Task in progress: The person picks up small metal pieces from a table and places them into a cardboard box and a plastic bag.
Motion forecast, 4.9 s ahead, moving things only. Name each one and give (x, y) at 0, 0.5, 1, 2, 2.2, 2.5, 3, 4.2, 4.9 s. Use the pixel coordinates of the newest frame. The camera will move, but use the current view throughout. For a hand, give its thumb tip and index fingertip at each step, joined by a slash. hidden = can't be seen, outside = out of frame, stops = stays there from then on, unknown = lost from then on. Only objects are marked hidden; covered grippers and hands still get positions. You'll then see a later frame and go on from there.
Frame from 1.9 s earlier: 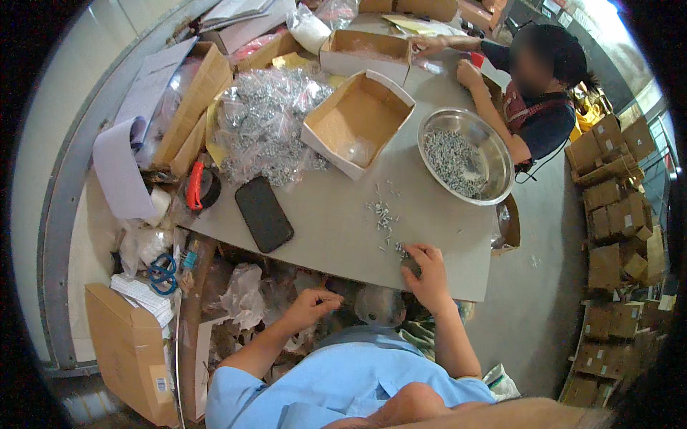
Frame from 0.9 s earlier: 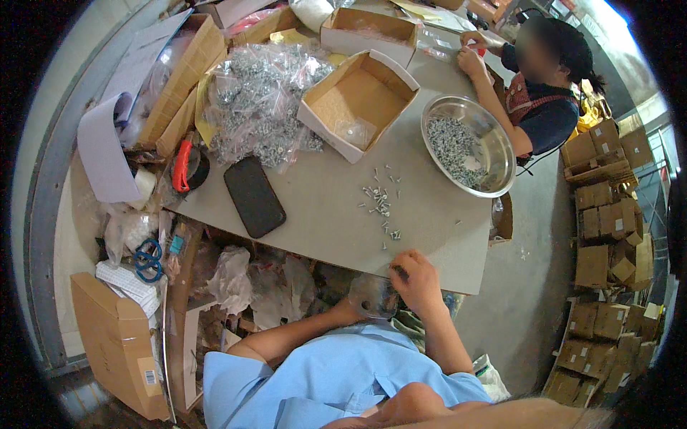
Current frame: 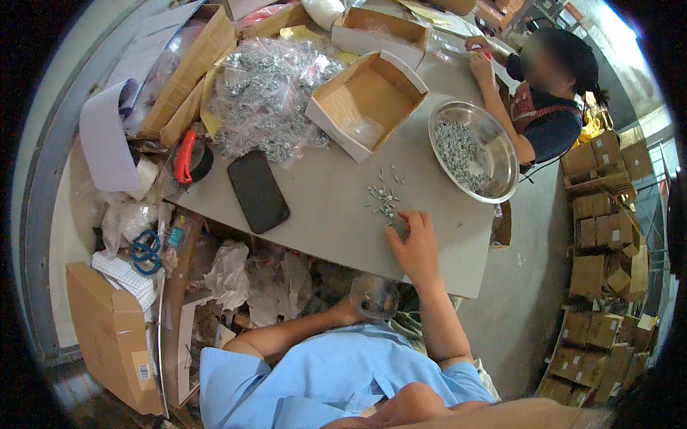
small clear plastic bag: hidden hidden hidden hidden hidden hidden hidden (357, 134) (360, 117)
left hand: (375, 316)/(372, 301) (376, 318)/(374, 303) (375, 318)/(372, 303) (378, 316)/(381, 295) (376, 309)/(378, 296) (362, 314)/(361, 302) (348, 298)/(352, 271) (360, 131)/(365, 125) (363, 107)/(363, 102)
right hand: (393, 230)/(402, 219) (379, 269)/(381, 257) (388, 223)/(392, 211) (372, 283)/(372, 278) (378, 280)/(379, 277) (374, 277)/(374, 271) (358, 297)/(358, 288) (400, 256)/(404, 253) (386, 209)/(378, 185)

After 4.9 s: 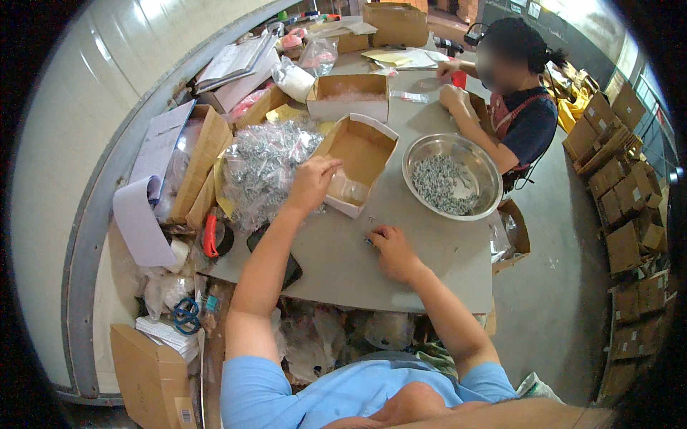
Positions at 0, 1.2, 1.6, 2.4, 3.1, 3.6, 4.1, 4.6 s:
bunch of small metal screws: (371, 239) (389, 282) (391, 283) (386, 286) hidden hidden hidden hidden
handful of small metal screws: hidden hidden hidden hidden hidden hidden (456, 180) (410, 216)
left hand: (337, 171)/(338, 166) (398, 360)/(394, 345) (401, 359)/(399, 339) (402, 358)/(400, 344) (402, 357)/(400, 345) (402, 357)/(401, 343) (402, 355)/(395, 348) (401, 353)/(397, 347)
right hand: (385, 253)/(373, 233) (409, 298)/(413, 292) (398, 292)/(399, 285) (378, 285)/(377, 278) (365, 243)/(367, 228) (437, 209)/(440, 199) (444, 189)/(446, 181) (401, 221)/(408, 223)

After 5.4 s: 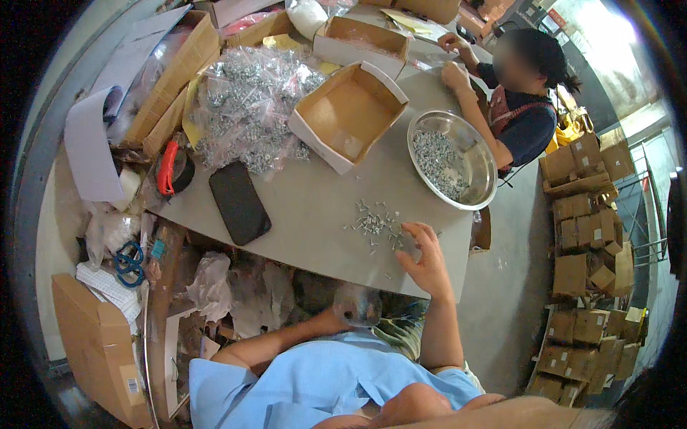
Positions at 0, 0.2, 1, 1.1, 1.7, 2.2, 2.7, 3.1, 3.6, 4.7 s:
small clear plastic bag: hidden hidden hidden hidden hidden hidden hidden (313, 309) (344, 289) hidden
left hand: (361, 330)/(359, 314) (361, 327)/(358, 313) (360, 328)/(355, 317) (360, 327)/(355, 317) (359, 327)/(354, 319) (361, 326)/(355, 317) (357, 326)/(354, 313) (315, 333)/(325, 311) (340, 295)/(342, 286) (329, 127)/(327, 120)
right hand: (397, 259)/(401, 229) (386, 272)/(388, 245) (384, 262)/(386, 248) (384, 261)/(386, 249) (400, 265)/(404, 253) (402, 273)/(404, 266) (381, 261)/(386, 252) (348, 313)/(345, 303) (350, 306)/(354, 297) (400, 264)/(406, 262)

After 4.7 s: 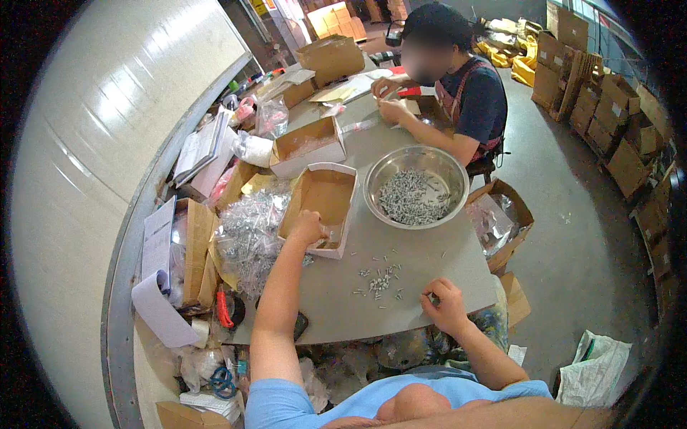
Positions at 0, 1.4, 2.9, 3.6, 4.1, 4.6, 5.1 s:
small clear plastic bag: (330, 232) (385, 360) hidden hidden hidden hidden hidden
left hand: (322, 228)/(318, 223) (378, 366)/(381, 362) (429, 373)/(430, 356) (430, 372)/(431, 360) (432, 372)/(432, 359) (429, 370)/(425, 359) (430, 371)/(426, 362)
right hand: (424, 299)/(427, 295) (423, 302)/(424, 295) (386, 300)/(388, 283) (382, 299)/(385, 284) (388, 306)/(389, 297) (402, 285)/(398, 272) (401, 290)/(399, 279)

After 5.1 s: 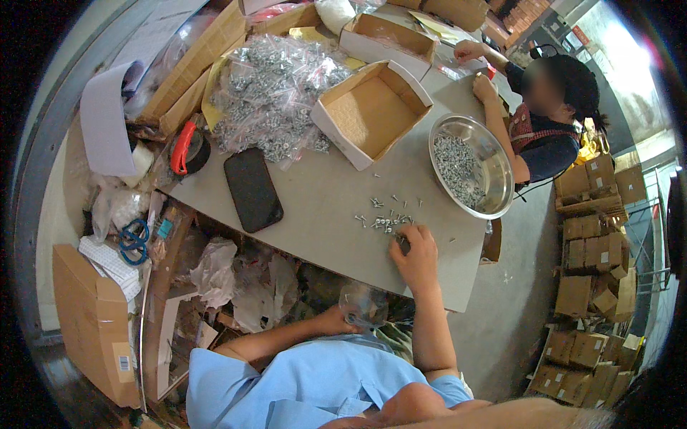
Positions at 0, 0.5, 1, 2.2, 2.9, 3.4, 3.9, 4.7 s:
small clear plastic bag: hidden hidden hidden hidden (351, 267) (365, 276) (366, 280) hidden
left hand: (362, 332)/(359, 319) (361, 332)/(360, 316) (362, 333)/(361, 314) (360, 317)/(361, 305) (348, 301)/(352, 278) (362, 270)/(361, 265) (360, 275)/(355, 273) (303, 171)/(298, 162)
right hand: (396, 243)/(401, 231) (413, 229)/(416, 218) (389, 281)/(385, 270) (394, 283)/(396, 279) (351, 290)/(352, 279) (376, 284)/(377, 276) (370, 292)/(370, 283) (385, 276)/(387, 271)

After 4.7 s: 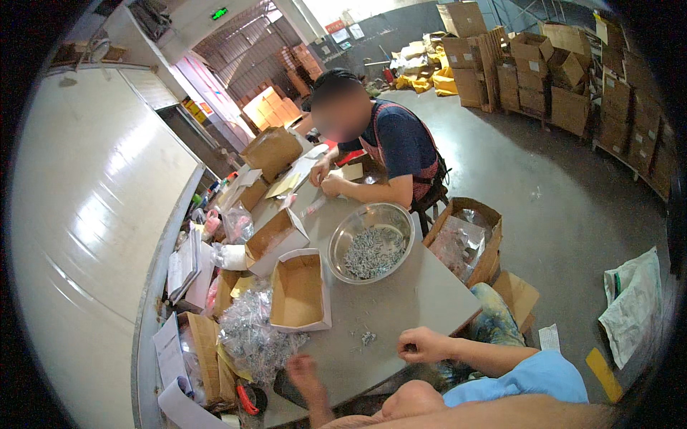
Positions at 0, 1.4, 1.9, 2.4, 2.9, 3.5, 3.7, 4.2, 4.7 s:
handful of small metal screws: (367, 338) (367, 338) (367, 338) (374, 335) (365, 336) (379, 372) (383, 382) (392, 405) (418, 409)
left hand: (306, 359)/(302, 356) (328, 337)/(325, 332) (323, 351)/(305, 340) (378, 339)/(348, 323) (345, 351)/(336, 338) (371, 385)/(381, 378) (372, 396)/(381, 390) (382, 398)/(390, 393) (410, 398)/(415, 400)
right hand: (404, 357)/(404, 353) (409, 333)/(409, 335) (409, 333)/(410, 334) (386, 330)/(373, 304) (368, 352)/(342, 318) (380, 386)/(367, 384) (382, 406)/(370, 408) (418, 321)/(413, 320) (422, 315)/(416, 314)

